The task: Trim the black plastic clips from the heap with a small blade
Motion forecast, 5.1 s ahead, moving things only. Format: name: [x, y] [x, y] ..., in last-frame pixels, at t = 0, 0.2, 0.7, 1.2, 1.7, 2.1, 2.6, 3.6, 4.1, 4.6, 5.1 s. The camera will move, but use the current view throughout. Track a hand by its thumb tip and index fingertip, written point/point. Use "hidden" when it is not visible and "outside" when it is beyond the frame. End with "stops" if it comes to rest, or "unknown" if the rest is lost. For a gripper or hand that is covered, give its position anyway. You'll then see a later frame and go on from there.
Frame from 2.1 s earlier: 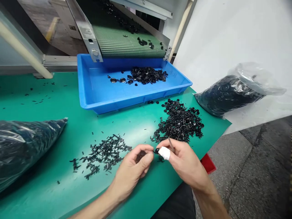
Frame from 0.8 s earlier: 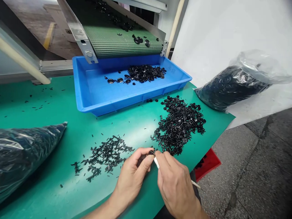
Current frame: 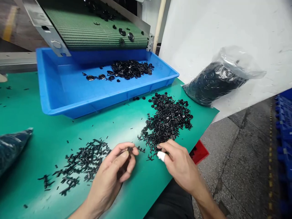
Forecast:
small blade with thin pale handle: [176, 158] [177, 158] [174, 156] [162, 154] [146, 150] hidden hidden hidden hidden [146, 155] [145, 158]
black plastic clip: hidden hidden [153, 147] [150, 148] [140, 153] [141, 157] [143, 158] [140, 165] [143, 162] [137, 157] [136, 154]
left hand: [130, 149]/[134, 147] [127, 148]/[131, 158] [134, 151]/[142, 152] [141, 152]/[143, 158] [141, 155]/[143, 157] [140, 157]/[144, 159] [140, 160]/[145, 157] [138, 158]/[139, 176] [140, 158]/[140, 176] [138, 159]/[142, 155] [136, 156]/[140, 151]
right hand: [166, 149]/[156, 145] [163, 150]/[153, 145] [162, 150]/[152, 146] [161, 151]/[148, 147] [157, 163]/[143, 145] [152, 158]/[136, 154] [151, 160]/[139, 158] [150, 166]/[132, 161] [154, 162]/[137, 158] [158, 165]/[144, 154] [152, 166]/[140, 157]

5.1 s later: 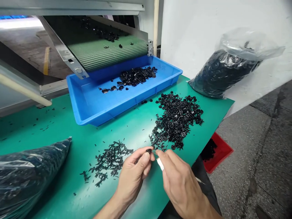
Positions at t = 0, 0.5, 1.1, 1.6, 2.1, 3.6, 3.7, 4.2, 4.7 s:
small blade with thin pale handle: [157, 155] [175, 167] [178, 170] [181, 166] [185, 159] [193, 166] [195, 169] [192, 165] [188, 162]
black plastic clip: [149, 151] [151, 152] [152, 152] [153, 155] [147, 150] hidden hidden hidden hidden
black plastic clip: hidden hidden hidden hidden hidden hidden hidden [170, 140] [160, 158]
left hand: [150, 153]/[153, 149] [150, 153]/[152, 149] [151, 153]/[154, 149] [154, 156]/[156, 153] [146, 148]/[150, 147] unknown
right hand: [165, 161]/[153, 153] [162, 160]/[152, 151] [164, 162]/[154, 151] [167, 161]/[158, 165] [172, 150]/[164, 153] [168, 169]/[157, 166] [175, 170]/[164, 166] [192, 158]/[180, 152] [182, 160]/[170, 158]

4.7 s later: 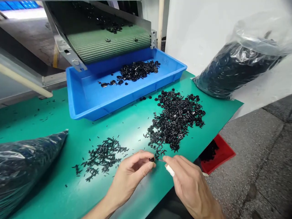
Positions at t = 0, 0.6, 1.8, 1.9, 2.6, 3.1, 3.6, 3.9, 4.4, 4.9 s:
small blade with thin pale handle: [182, 167] [176, 170] [177, 166] [183, 162] hidden hidden hidden [158, 149] [150, 150] [169, 172]
black plastic clip: [152, 159] [151, 164] [147, 157] [147, 157] [145, 160] [144, 163] [152, 176] hidden hidden hidden
black plastic clip: hidden hidden hidden hidden [151, 154] [154, 156] [147, 156] [153, 153] [145, 156] [144, 157]
left hand: [153, 162]/[154, 157] [153, 165]/[158, 162] [149, 159]/[154, 153] [147, 159]/[153, 154] [145, 152]/[151, 150] [150, 167]/[143, 161] [156, 178]/[150, 176] [149, 159]/[152, 160] [146, 156]/[151, 150] [147, 160]/[145, 158]
right hand: [174, 165]/[162, 160] [167, 169]/[157, 163] [169, 160]/[160, 160] [171, 153]/[161, 150] [163, 154]/[146, 151] [166, 156]/[150, 155] [156, 159]/[144, 158] [161, 153]/[149, 154] [162, 158]/[144, 155] [162, 169]/[151, 161]

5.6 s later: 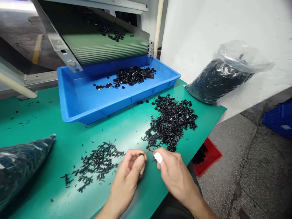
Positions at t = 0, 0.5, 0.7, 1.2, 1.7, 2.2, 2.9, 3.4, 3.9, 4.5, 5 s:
small blade with thin pale handle: [152, 150] [153, 154] [153, 155] [153, 160] [156, 159] [158, 158] [174, 174] [170, 146] [179, 156] [153, 152] [161, 159]
black plastic clip: hidden hidden [165, 149] [150, 161] [152, 159] [148, 156] [148, 159] [142, 153] hidden hidden hidden
left hand: [144, 155]/[145, 157] [138, 151]/[141, 163] [140, 153]/[143, 157] [150, 157]/[156, 156] [150, 158]/[153, 159] [148, 156]/[150, 154] [151, 161]/[151, 156] [145, 154]/[146, 149] [141, 151]/[146, 163] [149, 155]/[153, 153] [147, 156]/[152, 154]
right hand: [164, 161]/[155, 164] [180, 151]/[172, 144] [172, 151]/[163, 146] [161, 161]/[144, 156] [165, 161]/[153, 159] [170, 165]/[158, 157] [161, 165]/[152, 166] [175, 154]/[169, 156] [166, 149]/[157, 147] [162, 159]/[151, 160] [161, 162]/[146, 157]

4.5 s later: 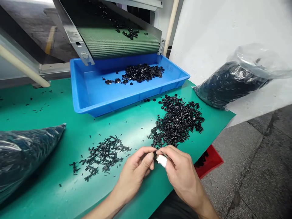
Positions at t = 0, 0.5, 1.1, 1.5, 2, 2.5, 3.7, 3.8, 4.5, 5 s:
small blade with thin pale handle: [159, 150] [167, 158] [177, 168] [177, 169] [187, 154] [183, 152] [155, 149] [155, 148] [158, 146] [178, 162]
black plastic clip: [155, 154] [154, 154] [153, 153] [153, 154] [146, 149] hidden hidden hidden hidden hidden
left hand: [156, 153]/[158, 151] [154, 153]/[158, 152] [154, 154]/[156, 150] [154, 155]/[156, 153] [147, 148]/[151, 149] [147, 147]/[150, 156] [150, 149]/[155, 154] [150, 149]/[155, 154] [151, 150]/[153, 148] [150, 150]/[154, 146]
right hand: [167, 158]/[157, 158] [166, 161]/[152, 154] [166, 162]/[156, 154] [165, 162]/[156, 163] [173, 145]/[164, 141] [165, 144]/[160, 144] [162, 156]/[149, 152] [163, 156]/[148, 151] [164, 155]/[152, 148] [168, 158]/[156, 149]

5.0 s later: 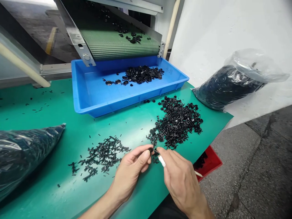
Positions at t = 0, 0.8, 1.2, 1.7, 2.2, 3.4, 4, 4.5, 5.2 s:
small blade with thin pale handle: [177, 163] [176, 171] [185, 159] [173, 154] [160, 148] [180, 168] [157, 154] [181, 146] [180, 143]
black plastic clip: hidden hidden hidden [156, 148] [152, 155] [153, 153] [153, 154] hidden hidden
left hand: [150, 151]/[153, 147] [154, 155]/[154, 152] [148, 148]/[151, 144] [146, 146]/[149, 160] [152, 151]/[154, 153] [152, 155]/[153, 150] [154, 155]/[156, 152] [144, 146]/[150, 145] [145, 144]/[148, 152]
right hand: [168, 159]/[155, 150] [163, 163]/[152, 162] [170, 147]/[162, 144] [166, 149]/[154, 146] [161, 156]/[154, 154] [168, 164]/[156, 156] [165, 160]/[160, 167] [165, 138]/[160, 139] [165, 138]/[161, 140]

